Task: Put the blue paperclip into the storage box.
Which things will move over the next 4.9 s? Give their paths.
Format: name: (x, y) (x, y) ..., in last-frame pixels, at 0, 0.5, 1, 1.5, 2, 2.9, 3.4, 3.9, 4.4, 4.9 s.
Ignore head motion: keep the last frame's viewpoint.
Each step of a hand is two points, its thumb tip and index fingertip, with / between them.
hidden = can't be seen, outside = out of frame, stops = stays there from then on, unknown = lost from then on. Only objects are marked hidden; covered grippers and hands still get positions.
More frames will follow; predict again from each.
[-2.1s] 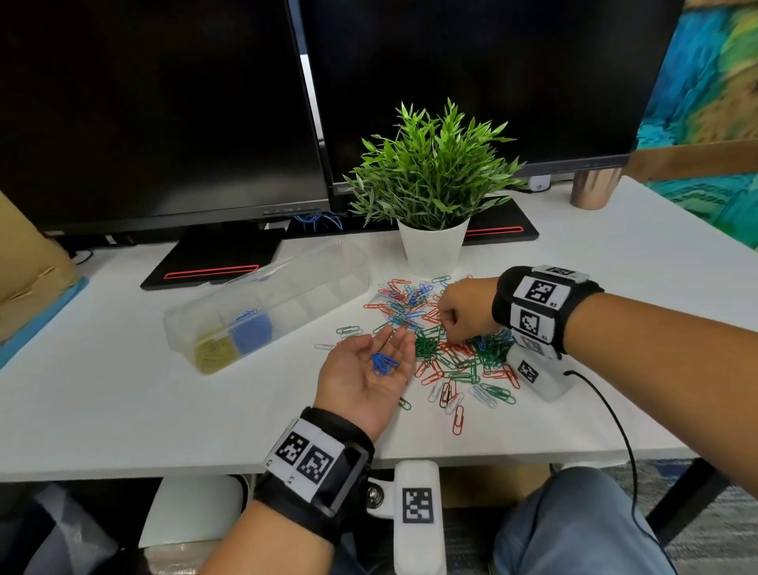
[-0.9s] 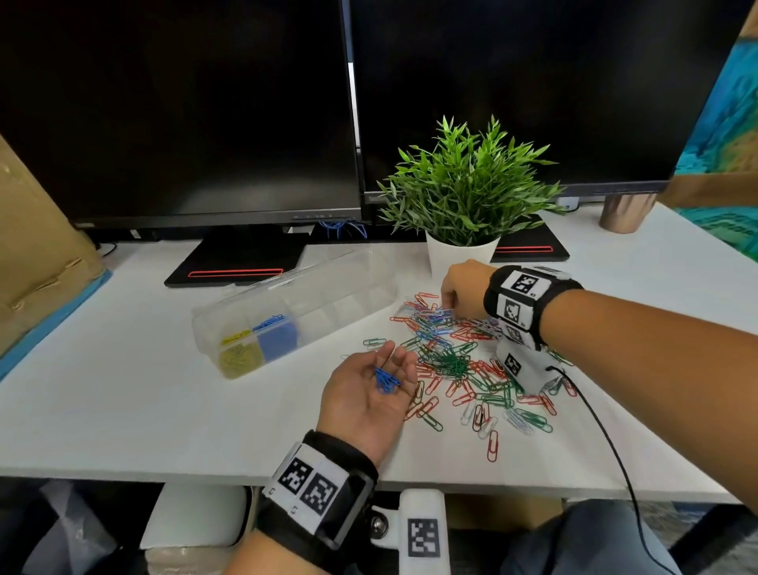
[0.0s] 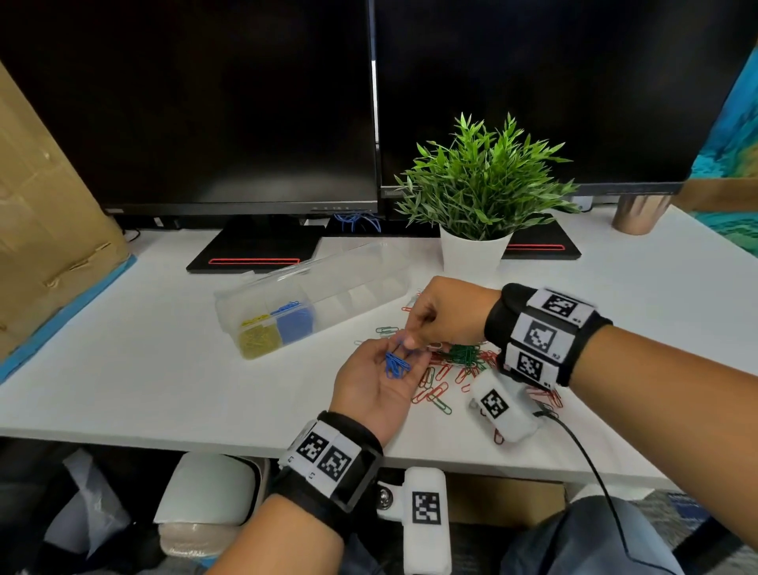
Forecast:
left hand: (400, 341)/(404, 330) (392, 348)/(401, 334) (391, 346)/(401, 333) (393, 345)/(404, 332) (393, 345)/(404, 333) (395, 343)/(406, 333) (392, 343)/(404, 332) (392, 343)/(404, 334) (391, 343)/(406, 334) (383, 339)/(403, 336)
right hand: (406, 340)/(409, 342) (471, 305)/(467, 312) (451, 310)/(453, 311) (465, 307)/(458, 312) (455, 311)/(442, 318) (431, 326)/(435, 326) (429, 326)/(430, 329) (430, 327)/(427, 324) (432, 322)/(429, 324) (417, 315)/(408, 317)

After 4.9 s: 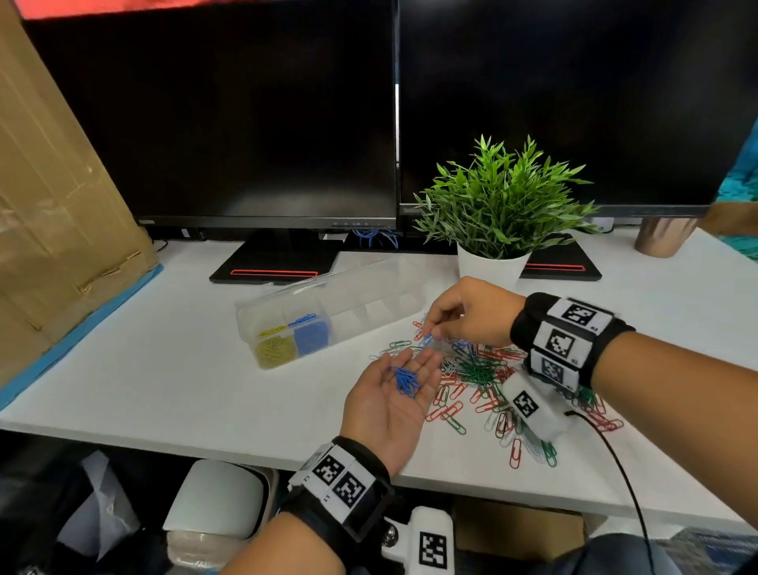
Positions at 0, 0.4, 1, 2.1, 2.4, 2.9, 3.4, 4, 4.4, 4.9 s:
left hand: (398, 354)/(418, 352) (398, 356)/(417, 349) (397, 353)/(417, 346) (404, 356)/(417, 346) (401, 356)/(416, 347) (401, 353)/(418, 347) (414, 365)/(422, 345) (417, 370)/(422, 346) (406, 360)/(425, 346) (405, 364)/(418, 346)
right hand: (433, 331)/(424, 333) (456, 329)/(457, 330) (463, 335)/(469, 339) (463, 331)/(466, 337) (457, 338)/(469, 337) (439, 336)/(430, 328) (453, 335)/(444, 339) (456, 333)/(457, 339) (414, 358)/(423, 357) (424, 373)/(442, 382)

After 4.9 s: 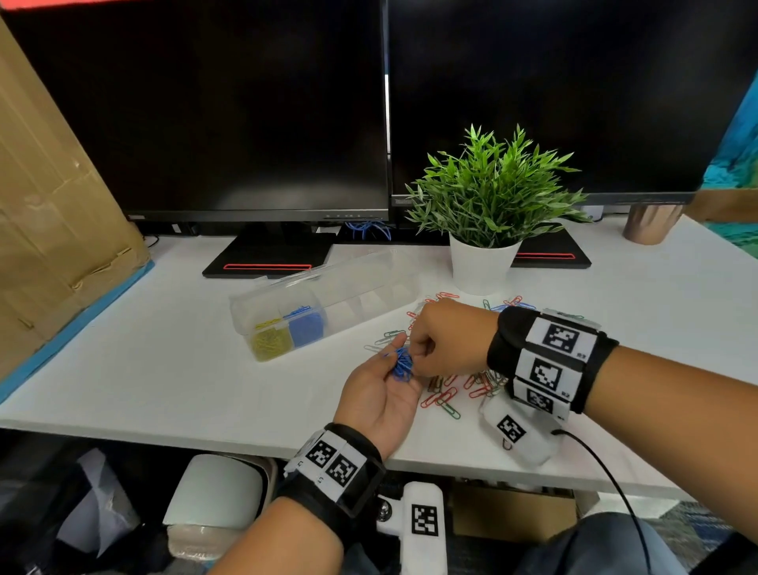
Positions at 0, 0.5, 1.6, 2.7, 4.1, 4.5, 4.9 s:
bunch of blue paperclips: (403, 364) (405, 363) (398, 367) (401, 367) (385, 330) stops
left hand: (399, 352)/(412, 335) (403, 346)/(418, 335) (393, 344)/(409, 339) (393, 337)/(419, 336) (390, 310)/(403, 306) (386, 321)/(400, 310) (387, 312)/(400, 310)
right hand: (417, 360)/(436, 368) (415, 337)/(415, 351) (481, 317)/(482, 321) (440, 301)/(443, 306) (438, 302)/(445, 304) (427, 297)/(430, 308) (435, 310)/(440, 312)

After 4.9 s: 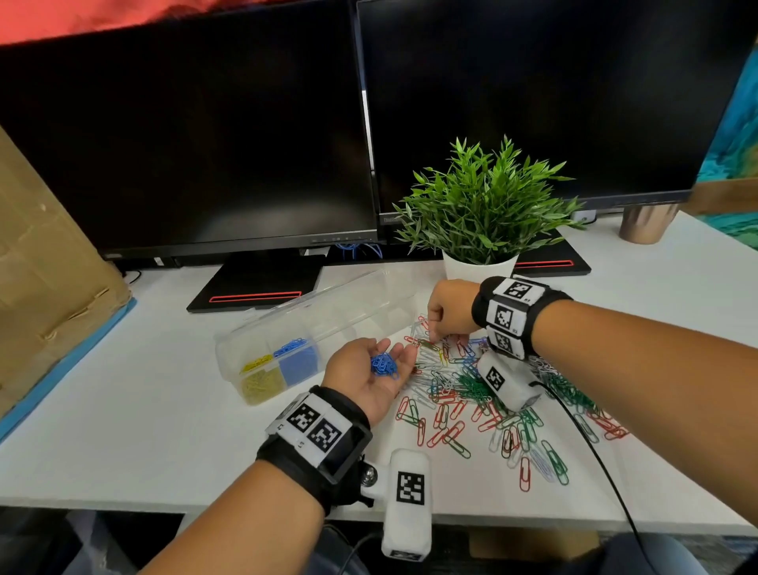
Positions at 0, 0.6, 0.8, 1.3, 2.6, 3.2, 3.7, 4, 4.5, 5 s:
bunch of blue paperclips: (383, 365) (380, 369) (380, 370) (399, 364) (407, 368) (408, 368) (415, 369) (422, 366) (425, 370) (436, 368)
left hand: (384, 342)/(397, 340) (382, 341)/(399, 345) (381, 343)/(400, 345) (395, 340)/(415, 341) (405, 343)/(421, 344) (401, 338)/(430, 345) (409, 338)/(433, 345) (423, 348)/(439, 347) (426, 343)/(443, 344) (433, 338)/(451, 339)
right hand: (434, 334)/(440, 335) (427, 349)/(447, 339) (428, 347)/(445, 343) (421, 319)/(430, 328) (455, 324)/(475, 328) (458, 332)/(474, 323) (442, 331)/(445, 333) (517, 308)/(517, 317) (515, 322)/(516, 330) (459, 325)/(454, 336)

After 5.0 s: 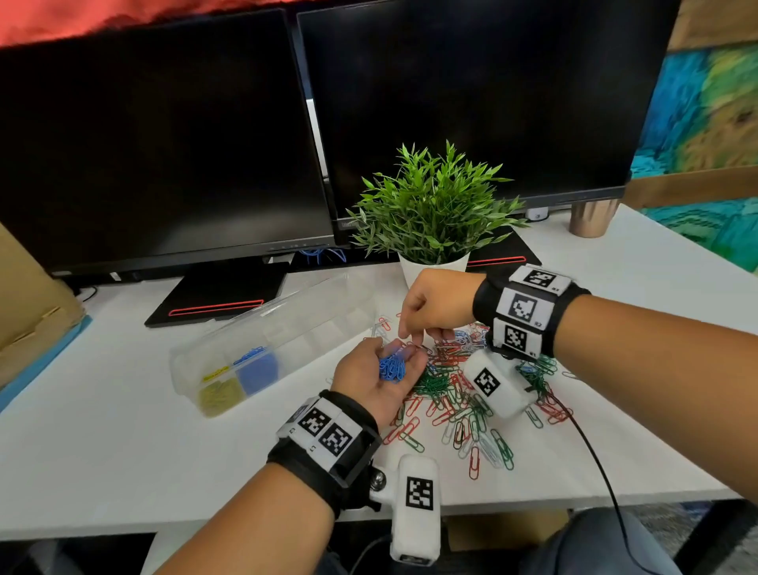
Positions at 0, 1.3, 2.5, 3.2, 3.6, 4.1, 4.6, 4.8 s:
bunch of blue paperclips: (392, 368) (358, 372) (355, 385) (358, 386) (365, 386) (363, 385) (361, 384) (369, 382)
left hand: (388, 338)/(406, 338) (325, 341)/(375, 349) (354, 360)/(371, 356) (357, 356)/(373, 355) (363, 356)/(383, 355) (359, 356)/(380, 356) (358, 356)/(378, 356) (364, 353)/(386, 354)
right hand: (411, 324)/(407, 335) (423, 335)/(431, 339) (420, 358)/(433, 354) (421, 358)/(430, 352) (435, 345)/(433, 351) (427, 357)/(426, 351) (420, 346)/(428, 346) (405, 338)/(401, 338)

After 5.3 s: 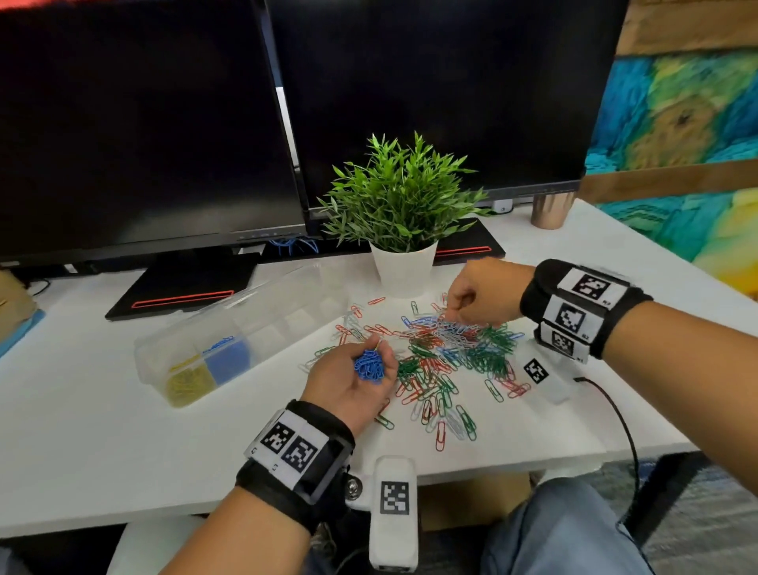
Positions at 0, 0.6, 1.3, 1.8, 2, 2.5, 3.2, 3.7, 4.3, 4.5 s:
bunch of blue paperclips: (370, 365) (379, 370) (423, 362) (423, 365) (415, 366) (410, 370) (421, 369) (426, 366) (418, 370) (417, 371)
left hand: (374, 343)/(383, 335) (380, 343)/(397, 336) (417, 337)/(444, 333) (418, 342)/(445, 336) (411, 342)/(436, 335) (407, 343)/(428, 337) (414, 345)/(440, 342) (422, 343)/(447, 338) (410, 346)/(438, 341) (408, 345)/(435, 343)
right hand: (456, 312)/(455, 320) (449, 344)/(453, 346) (455, 319)/(461, 328) (497, 375)/(505, 372) (508, 356)/(509, 359) (497, 339)/(498, 335) (472, 331)/(476, 338) (486, 370)/(504, 364) (493, 366)/(498, 363) (495, 367)/(498, 364)

